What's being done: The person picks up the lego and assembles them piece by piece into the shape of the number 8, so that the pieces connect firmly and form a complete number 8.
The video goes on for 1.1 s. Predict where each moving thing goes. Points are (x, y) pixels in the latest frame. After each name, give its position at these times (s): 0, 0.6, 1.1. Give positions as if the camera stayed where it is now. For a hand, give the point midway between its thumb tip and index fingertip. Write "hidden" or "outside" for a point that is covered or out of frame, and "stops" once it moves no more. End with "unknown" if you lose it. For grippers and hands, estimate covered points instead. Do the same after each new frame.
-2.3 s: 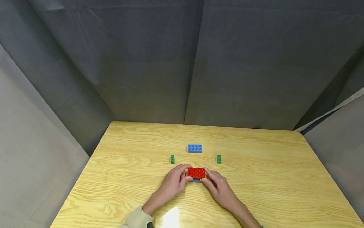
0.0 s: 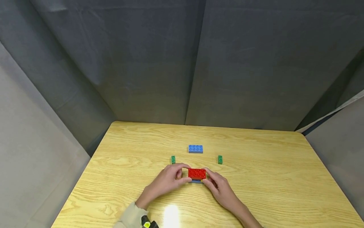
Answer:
left hand: (197, 173) (195, 172) (191, 168)

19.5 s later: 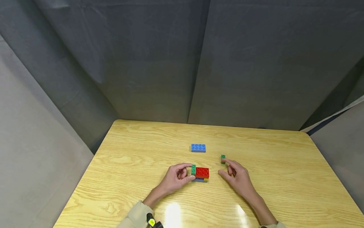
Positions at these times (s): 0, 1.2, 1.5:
right hand: (225, 165) (228, 158) (226, 158)

